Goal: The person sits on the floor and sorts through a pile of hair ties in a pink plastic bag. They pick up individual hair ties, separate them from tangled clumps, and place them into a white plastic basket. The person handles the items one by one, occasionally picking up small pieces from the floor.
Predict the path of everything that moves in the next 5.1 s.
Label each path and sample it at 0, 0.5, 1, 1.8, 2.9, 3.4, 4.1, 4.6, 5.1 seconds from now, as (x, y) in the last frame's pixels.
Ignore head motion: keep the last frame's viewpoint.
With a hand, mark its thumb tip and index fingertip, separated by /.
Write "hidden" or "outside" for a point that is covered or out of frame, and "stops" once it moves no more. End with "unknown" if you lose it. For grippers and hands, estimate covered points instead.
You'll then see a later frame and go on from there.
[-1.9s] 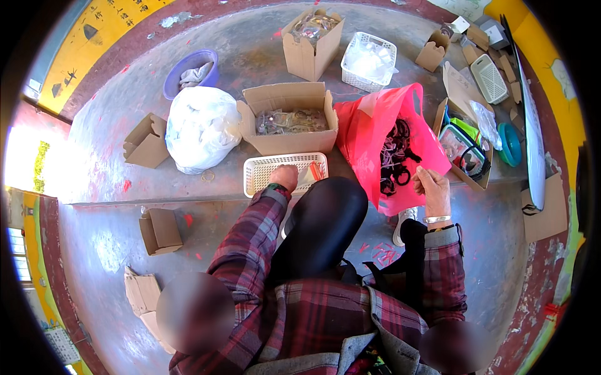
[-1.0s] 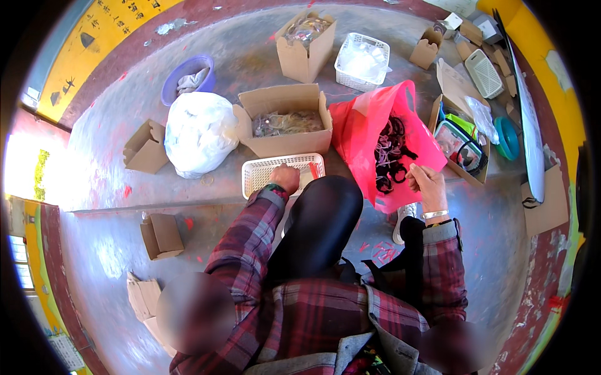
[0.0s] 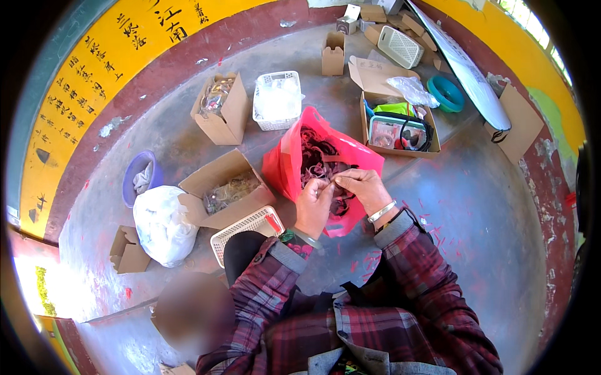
small clear plastic pouch with red strip: (336, 172) (334, 174) (331, 173) (316, 175) (331, 172) (333, 168) (325, 174) (333, 187) (332, 193)
left hand: (331, 186)/(329, 188) (336, 184)/(339, 181) (331, 184)/(332, 180) (319, 179)/(314, 181) (330, 182)/(333, 178) (332, 183)/(337, 180) (328, 183)/(330, 180) (334, 187)/(335, 185) (332, 188)/(329, 188)
right hand: (340, 181)/(336, 179) (338, 189)/(337, 189) (330, 197)/(328, 195) (320, 204)/(327, 182) (334, 190)/(330, 190) (335, 192)/(332, 191) (347, 185)/(342, 163) (344, 184)/(338, 177) (339, 195)/(340, 190)

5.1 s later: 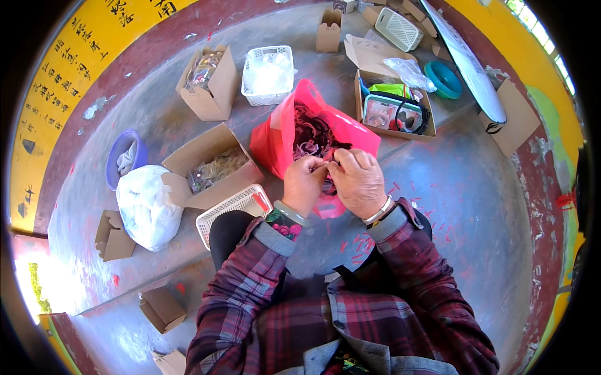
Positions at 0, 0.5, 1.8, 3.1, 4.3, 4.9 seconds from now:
small clear plastic pouch with red strip: (327, 172) (331, 181) (330, 192) (330, 196) (332, 181) (312, 160)
left hand: (326, 167)/(323, 166) (327, 177)/(326, 171) (331, 191)/(334, 187) (337, 197)/(339, 186) (334, 172)/(334, 159) (315, 159)/(318, 155)
right hand: (335, 174)/(336, 169) (337, 173)/(337, 169) (338, 182)/(340, 180) (338, 190)/(333, 188) (344, 170)/(338, 163) (332, 176)/(323, 141)

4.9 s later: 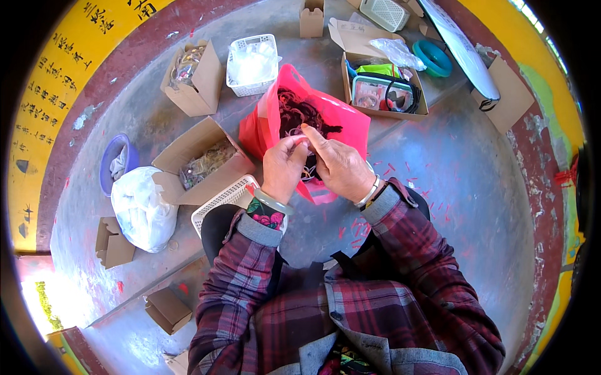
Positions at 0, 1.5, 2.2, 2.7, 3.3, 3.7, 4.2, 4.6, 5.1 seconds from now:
small clear plastic pouch with red strip: (300, 145) (269, 132) (269, 131) (270, 132) (272, 132) stops
left hand: (303, 144)/(306, 140) (259, 131)/(268, 123) (264, 133)/(274, 126) unknown
right hand: (322, 160)/(309, 125) (301, 155)/(292, 153) (307, 145)/(308, 147) (324, 142)/(324, 141) (315, 136)/(311, 128) (294, 164)/(291, 160) (317, 130)/(308, 118) (323, 117)/(318, 117) (318, 119)/(312, 124)

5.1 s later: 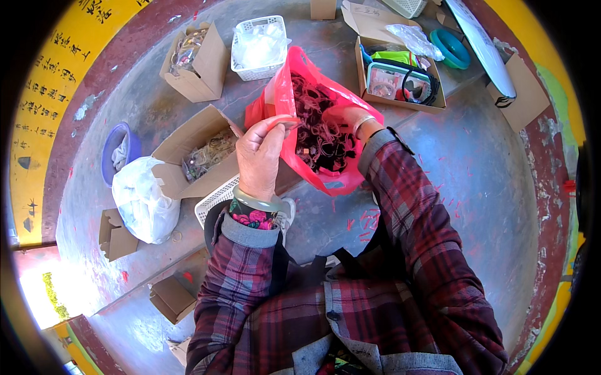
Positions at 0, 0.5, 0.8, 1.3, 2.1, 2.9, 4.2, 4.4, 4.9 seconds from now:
small clear plastic pouch with red strip: (283, 125) (278, 123) (278, 124) (280, 123) (280, 124) (277, 122) (298, 133) (300, 134) (307, 138)
pale hair tie with green flower: hidden hidden hidden hidden hidden (321, 111) (306, 114) stops
left hand: (279, 126)/(290, 118) (274, 125)/(284, 116) (275, 125)/(286, 117) (276, 125)/(287, 117) (278, 125)/(289, 117) (275, 122)/(285, 116) (292, 127)/(307, 122) (293, 128)/(306, 121) (297, 131)/(310, 125)
right hand: (329, 107)/(323, 112) (324, 106)/(323, 100) (314, 116)/(319, 106) (324, 113)/(319, 119) (322, 112)/(325, 109) (339, 96)/(339, 98) (315, 117)/(302, 110) (316, 121)/(302, 113) (312, 125)/(298, 121)

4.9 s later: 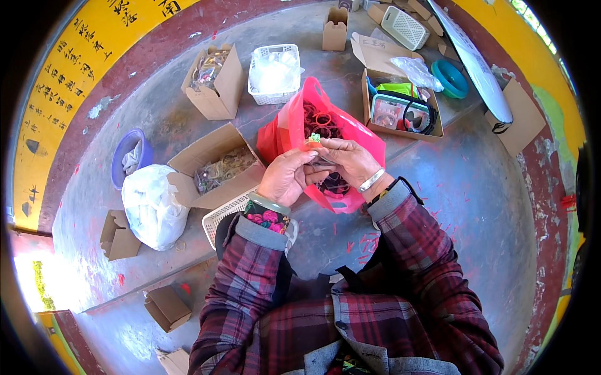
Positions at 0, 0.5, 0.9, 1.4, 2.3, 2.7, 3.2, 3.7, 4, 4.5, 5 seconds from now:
small clear plastic pouch with red strip: (317, 159) (328, 172) (330, 177) (326, 169) (335, 179) (338, 183) (335, 179) (335, 179) (334, 179) stops
pale hair tie with green flower: (315, 141) (319, 153) (319, 159) (350, 154) (340, 172) (344, 173) (339, 166) (337, 166) (336, 168) (333, 171) (334, 173)
left hand: (310, 152)/(321, 148) (329, 169)/(338, 172) (335, 174)/(343, 175) (326, 162)/(333, 163) (332, 174)/(336, 170) (337, 173)/(343, 177) (332, 167)/(341, 173) (331, 162)/(343, 168) stops
right hand: (323, 148)/(311, 144) (328, 154)/(318, 150) (328, 158)/(319, 155) (352, 147)/(345, 142) (348, 171)/(347, 169) (345, 169)/(341, 165) (343, 169)/(341, 158) (339, 168)/(334, 152) (347, 165)/(331, 150) (340, 172)/(323, 151) (337, 183)/(318, 152)

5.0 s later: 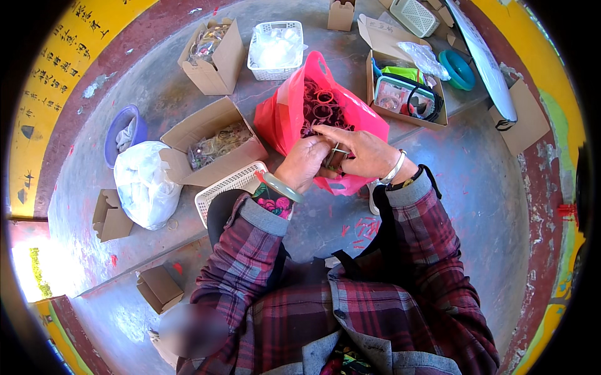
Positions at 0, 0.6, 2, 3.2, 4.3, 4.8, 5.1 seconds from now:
small clear plastic pouch with red strip: (331, 158) (328, 110) (295, 130) (291, 119) (338, 150) stops
pale hair tie with green flower: (335, 152) (348, 110) (306, 138) (307, 132) (367, 131) (342, 136) (339, 136)
left hand: (331, 143)/(344, 146) (306, 118)/(314, 108) (284, 108)/(288, 96) (295, 111)/(310, 107) (342, 139)/(342, 137) (329, 124)/(347, 124) (329, 126)/(344, 127)
right hand: (339, 162)/(320, 129) (357, 114)/(359, 96) (343, 145)/(326, 113) (342, 135)/(324, 110) (372, 122)/(374, 114) (353, 132)/(356, 113) (352, 132)/(350, 124)

